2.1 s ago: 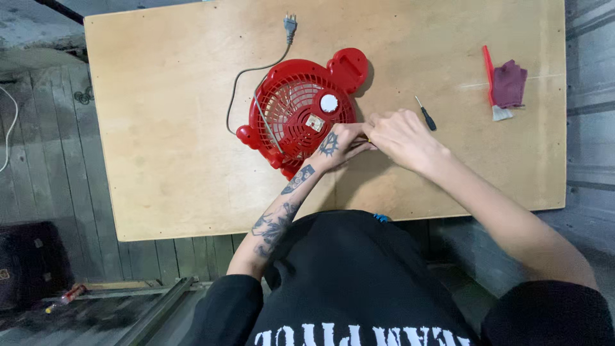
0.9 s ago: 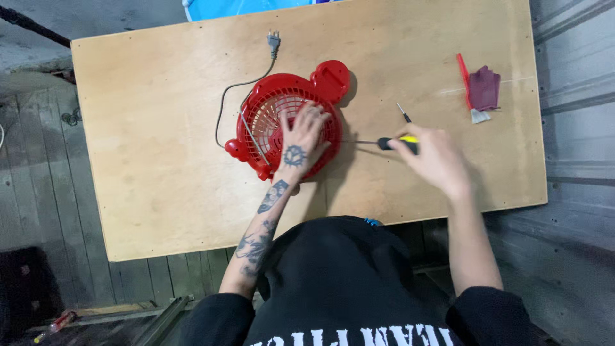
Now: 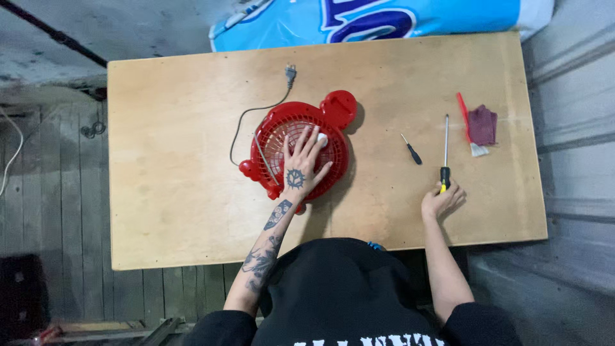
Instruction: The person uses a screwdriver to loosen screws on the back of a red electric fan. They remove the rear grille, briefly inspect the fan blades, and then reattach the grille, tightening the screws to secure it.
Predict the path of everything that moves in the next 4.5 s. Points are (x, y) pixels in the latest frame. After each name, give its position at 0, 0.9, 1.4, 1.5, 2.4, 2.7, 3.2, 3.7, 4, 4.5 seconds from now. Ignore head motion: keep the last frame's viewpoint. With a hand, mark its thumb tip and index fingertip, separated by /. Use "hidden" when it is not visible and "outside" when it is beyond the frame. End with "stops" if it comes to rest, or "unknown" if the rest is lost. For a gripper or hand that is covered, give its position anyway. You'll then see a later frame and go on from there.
red electric fan: (299, 151) (304, 151) (321, 150) (322, 151) (319, 149) (318, 147) (323, 142) stops
purple cloth: (482, 126) (482, 126) (487, 125) (485, 125) (474, 139) stops
left hand: (329, 161)/(323, 137) (291, 170)/(259, 149) (308, 169)/(278, 146) (300, 164)/(280, 147) (265, 175)/(264, 169) (275, 175)/(276, 167) (295, 174)/(279, 159) (319, 191)/(311, 179) (321, 196)/(312, 181) (315, 197)/(310, 182)
right hand: (441, 183)/(452, 176) (445, 152)/(455, 136) (476, 143)/(482, 132) (485, 136)/(490, 128) (395, 164)/(398, 158) (361, 168)/(360, 162) (367, 154)/(364, 153) (398, 162)/(401, 154) (441, 185)/(464, 181) (453, 194)/(468, 191)

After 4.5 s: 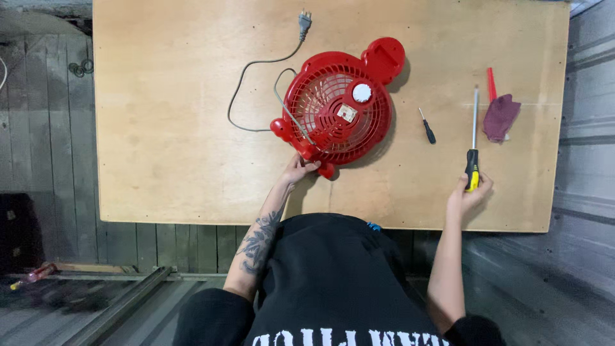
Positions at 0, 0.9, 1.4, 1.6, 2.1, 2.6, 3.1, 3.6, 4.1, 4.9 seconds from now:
yellow and black screwdriver: (473, 150) (344, 187) (328, 180) (326, 180) (316, 181) (313, 179) (307, 181) stops
left hand: (318, 165)/(314, 148) (313, 162)/(310, 143) (314, 160)/(310, 143) (314, 160)/(310, 143) (314, 160)/(310, 141) (313, 160)/(310, 142) (314, 157)/(311, 141) (314, 158)/(307, 151) (314, 173)/(320, 162) (317, 182)/(322, 146)
right hand: (464, 175)/(480, 174) (373, 200)/(377, 192) (364, 195)/(369, 188) (358, 195)/(364, 188) (349, 195)/(356, 187) (343, 192)/(349, 183) (339, 208)/(330, 188) (318, 191)/(327, 172) (332, 188)/(316, 185) (339, 188)/(315, 175)

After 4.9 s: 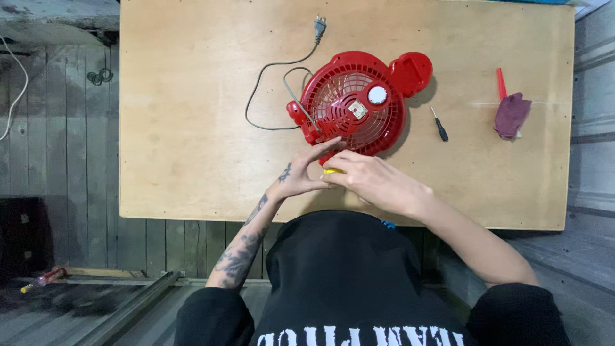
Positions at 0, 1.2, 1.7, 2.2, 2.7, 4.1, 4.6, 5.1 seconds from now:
yellow and black screwdriver: (332, 170) (327, 166) (339, 168) (340, 169) (341, 170) (325, 161) (344, 167) (337, 166)
left hand: (327, 182)/(333, 146) (341, 168)/(326, 153) (338, 174)/(331, 158) (341, 176)/(336, 158) (335, 178)/(338, 164) (341, 167)/(325, 152) (343, 172)/(332, 157) (336, 169)/(335, 156)
right hand: (351, 187)/(326, 175) (329, 179)/(332, 163) (325, 176)/(340, 154) (354, 193)/(328, 186) (321, 170)/(318, 174) (325, 173)/(329, 155) (333, 183)/(334, 160) (343, 181)/(326, 166)

